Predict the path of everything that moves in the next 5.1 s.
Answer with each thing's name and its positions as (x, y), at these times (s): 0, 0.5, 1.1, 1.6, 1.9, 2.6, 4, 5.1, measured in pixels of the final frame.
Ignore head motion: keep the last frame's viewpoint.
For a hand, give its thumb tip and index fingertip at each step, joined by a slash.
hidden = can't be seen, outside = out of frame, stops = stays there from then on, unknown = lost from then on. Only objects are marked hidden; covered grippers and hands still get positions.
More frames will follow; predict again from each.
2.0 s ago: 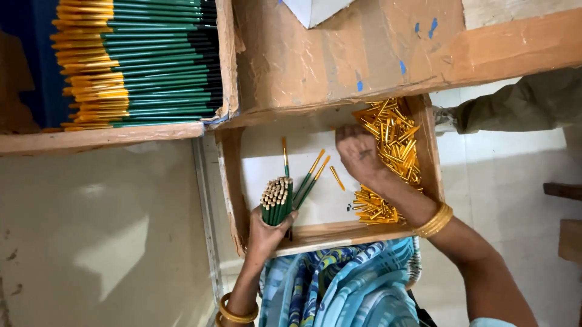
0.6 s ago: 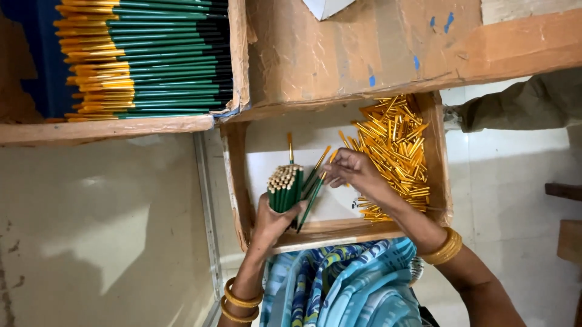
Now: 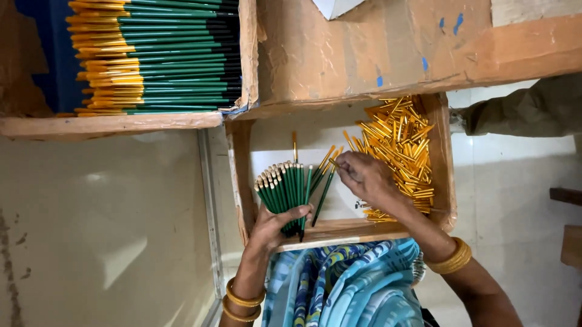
bundle of green brush handles: (285, 195) (294, 197) (296, 200) (287, 195) (293, 194) (291, 197) (300, 198) (289, 199)
gold brush tip: hidden (344, 159) (337, 181) (352, 187) stops
gold brush tip: hidden hidden hidden (336, 140) (345, 154) (330, 175) hidden hidden
left hand: (305, 210)/(303, 198) (312, 215)/(311, 198) (310, 209)/(301, 191) (309, 209)/(305, 191) (316, 211)/(313, 195) (306, 206)/(297, 191) (321, 216)/(315, 202) (310, 215)/(306, 197)
right hand: (340, 169)/(341, 163) (347, 153)/(340, 158) (340, 172)/(343, 176) (344, 151)/(344, 143) (345, 157)/(342, 157) (337, 172)/(340, 176) (342, 165)/(342, 169) (340, 156)/(336, 159)

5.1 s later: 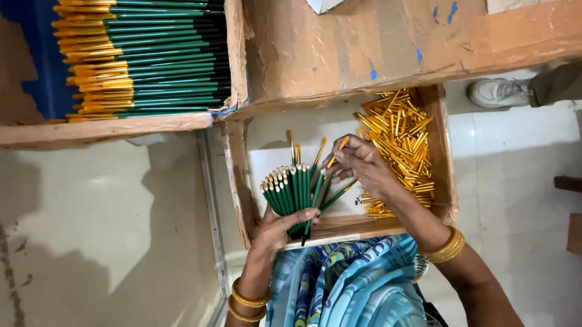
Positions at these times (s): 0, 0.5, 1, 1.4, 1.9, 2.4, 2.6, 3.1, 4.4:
bundle of green brush handles: (289, 196) (290, 192) (292, 192) (283, 191) (293, 190) (305, 192) (309, 194) (313, 195) (294, 191)
gold brush tip: (337, 152) (337, 168) (339, 163) (460, 132) (525, 113) (385, 151) (368, 156) (361, 168) hidden
left hand: (311, 212)/(307, 194) (314, 205)/(307, 190) (314, 207)/(308, 190) (307, 207)/(301, 191) (316, 209)/(313, 193) (326, 213)/(326, 196) (328, 215)/(330, 201) (335, 215)/(333, 198) (316, 208)/(316, 192)
right hand: (339, 152)/(336, 155) (332, 175)/(333, 162) (334, 168)/(333, 161) (448, 137)/(444, 138) (535, 111)/(519, 97) (387, 149)/(381, 148) (374, 151)/(363, 155) (363, 160)/(358, 167) (352, 149)/(346, 155)

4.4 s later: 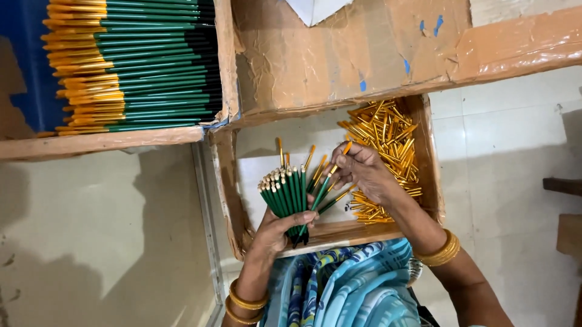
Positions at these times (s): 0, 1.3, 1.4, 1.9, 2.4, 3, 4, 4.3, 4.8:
bundle of green brush handles: (286, 198) (283, 197) (284, 197) (297, 201) (271, 207) (283, 201) (271, 207) (270, 202) (284, 193)
gold brush tip: hidden (339, 159) (338, 160) (331, 174) hidden hidden hidden hidden hidden
left hand: (308, 214)/(308, 198) (306, 212)/(306, 198) (306, 212)/(307, 199) (314, 212)/(308, 202) (291, 217)/(286, 212) (305, 215)/(305, 201) (292, 216)/(287, 215) (291, 212)/(287, 201) (306, 206)/(307, 195)
right hand: (341, 156)/(336, 162) (341, 154)/(334, 157) (339, 155)/(332, 160) (328, 170)/(328, 177) (363, 139)/(360, 128) (339, 158)/(334, 162) (354, 154)/(349, 137) (349, 144)/(343, 137) (346, 152)/(341, 152)

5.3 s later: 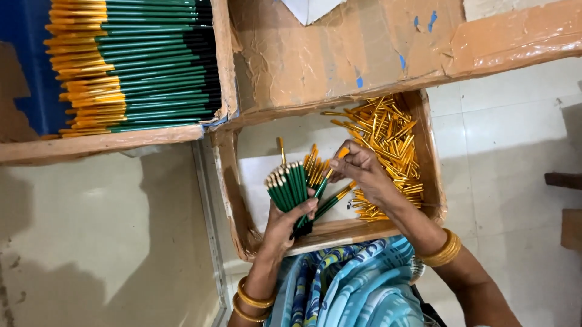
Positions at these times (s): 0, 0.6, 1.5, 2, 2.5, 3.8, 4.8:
bundle of green brush handles: (288, 192) (271, 202) (285, 196) (269, 206) (276, 194) (271, 198) (294, 191)
left hand: (314, 202)/(310, 192) (294, 212)/(288, 198) (310, 204)/(306, 196) (291, 214)/(288, 211) (298, 203)/(298, 195) (292, 207)/(289, 200) (318, 203)/(317, 196)
right hand: (335, 162)/(337, 164) (338, 125)/(337, 116) (334, 162)/(333, 165) (351, 133)/(349, 122) (332, 147)/(332, 151) (367, 135)/(363, 122) (357, 155)/(352, 160)

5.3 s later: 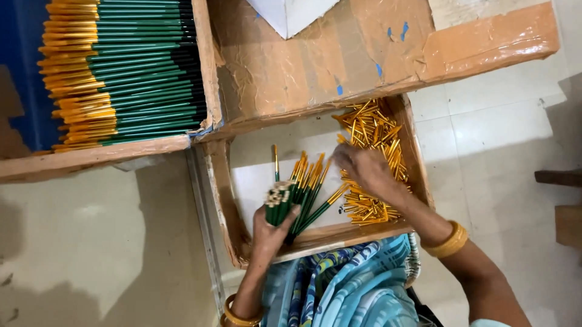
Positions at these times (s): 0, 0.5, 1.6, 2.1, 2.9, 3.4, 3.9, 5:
bundle of green brush handles: (278, 204) (271, 203) (278, 205) (258, 211) (269, 200) (274, 210) (265, 207) (256, 211)
left hand: (297, 209)/(291, 204) (290, 212)/(288, 211) (302, 211)/(297, 203) (277, 218)/(275, 213) (292, 208)/(292, 199) (288, 209)/(279, 201) (286, 215)/(282, 210) (277, 217)/(275, 213)
right hand: (333, 161)/(337, 157) (342, 132)/(345, 124) (320, 169)/(321, 173) (354, 141)/(354, 141) (326, 154)/(324, 159) (326, 150)/(330, 150) (350, 135)/(345, 128) (334, 142)/(339, 144)

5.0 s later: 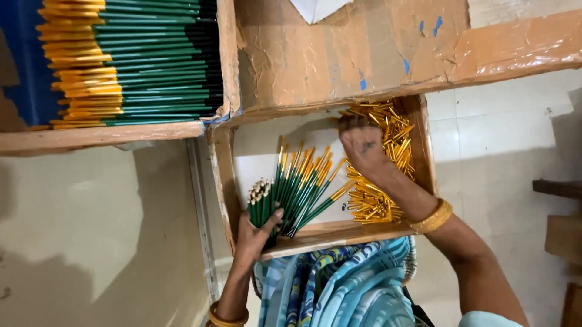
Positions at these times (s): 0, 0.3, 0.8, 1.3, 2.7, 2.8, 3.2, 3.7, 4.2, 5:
bundle of green brush handles: (260, 203) (261, 199) (278, 194) (266, 204) (263, 205) (262, 206) (277, 191) (281, 191) (269, 201) (275, 192)
gold brush tip: hidden (333, 129) (332, 160) hidden hidden hidden hidden hidden hidden hidden
gold brush tip: hidden hidden hidden hidden hidden hidden (338, 144) (332, 161) hidden hidden
left hand: (281, 212)/(279, 208) (286, 205)/(284, 192) (299, 202)/(302, 195) (286, 206)/(282, 200) (282, 210)/(278, 210) (278, 211)/(276, 207) (298, 200)/(299, 193) (304, 199)/(304, 193) (288, 205)/(286, 206) (297, 202)/(298, 191)
right hand: (345, 140)/(350, 143) (335, 137)/(336, 133) (334, 157)/(330, 159) (350, 143)/(347, 124) (355, 134)/(360, 130) (358, 129)/(360, 122) (335, 150)/(333, 146) (331, 159)/(331, 159) (361, 129)/(360, 117) (339, 152)/(337, 150)

